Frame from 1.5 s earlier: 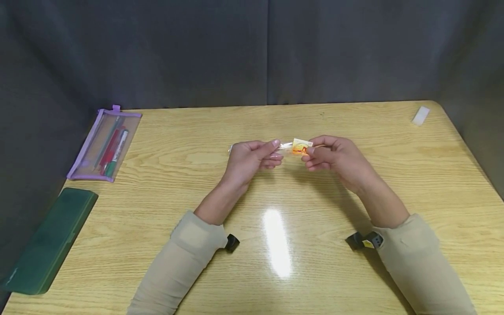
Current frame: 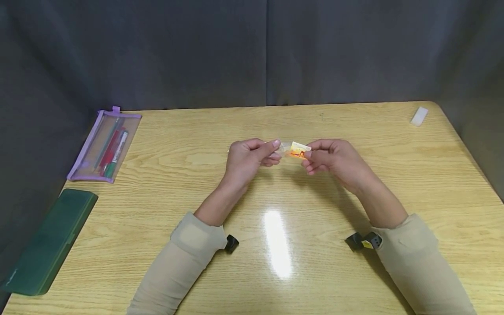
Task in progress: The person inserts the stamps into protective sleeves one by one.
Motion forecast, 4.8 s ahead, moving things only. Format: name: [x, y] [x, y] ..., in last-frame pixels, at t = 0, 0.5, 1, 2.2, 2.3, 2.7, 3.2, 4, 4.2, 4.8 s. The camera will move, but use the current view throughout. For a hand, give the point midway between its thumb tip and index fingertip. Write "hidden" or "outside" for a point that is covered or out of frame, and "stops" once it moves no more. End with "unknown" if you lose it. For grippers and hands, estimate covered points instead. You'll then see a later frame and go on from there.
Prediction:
clear plastic stamp sleeve: [282, 149] [283, 150] [285, 154] [287, 154] [288, 154] [290, 156] stops
left hand: [278, 146] [278, 147] [281, 150] [284, 153] [284, 153] [285, 154] [286, 152] [288, 154] stops

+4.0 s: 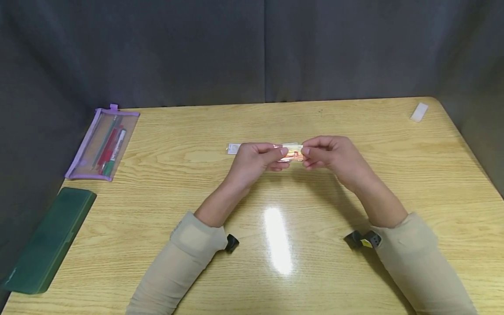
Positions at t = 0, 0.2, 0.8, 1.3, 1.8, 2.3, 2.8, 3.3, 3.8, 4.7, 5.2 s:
orange and cream stamp: [295, 153] [295, 153] [293, 154] [292, 154] [294, 150] [292, 150] [291, 150] [293, 152] [292, 152] [319, 138] [317, 141]
clear plastic stamp sleeve: [292, 153] [292, 153] [291, 154] [291, 154] [293, 150] [292, 150] [291, 150] [293, 152] [292, 152] [319, 138] [317, 141]
left hand: [287, 151] [287, 151] [288, 152] [288, 151] [286, 150] [285, 150] [285, 151] [285, 153] [284, 153] [308, 138] [306, 140]
right hand: [300, 151] [300, 152] [298, 153] [297, 152] [300, 148] [298, 149] [299, 148] [301, 151] [303, 152] [326, 139] [325, 140]

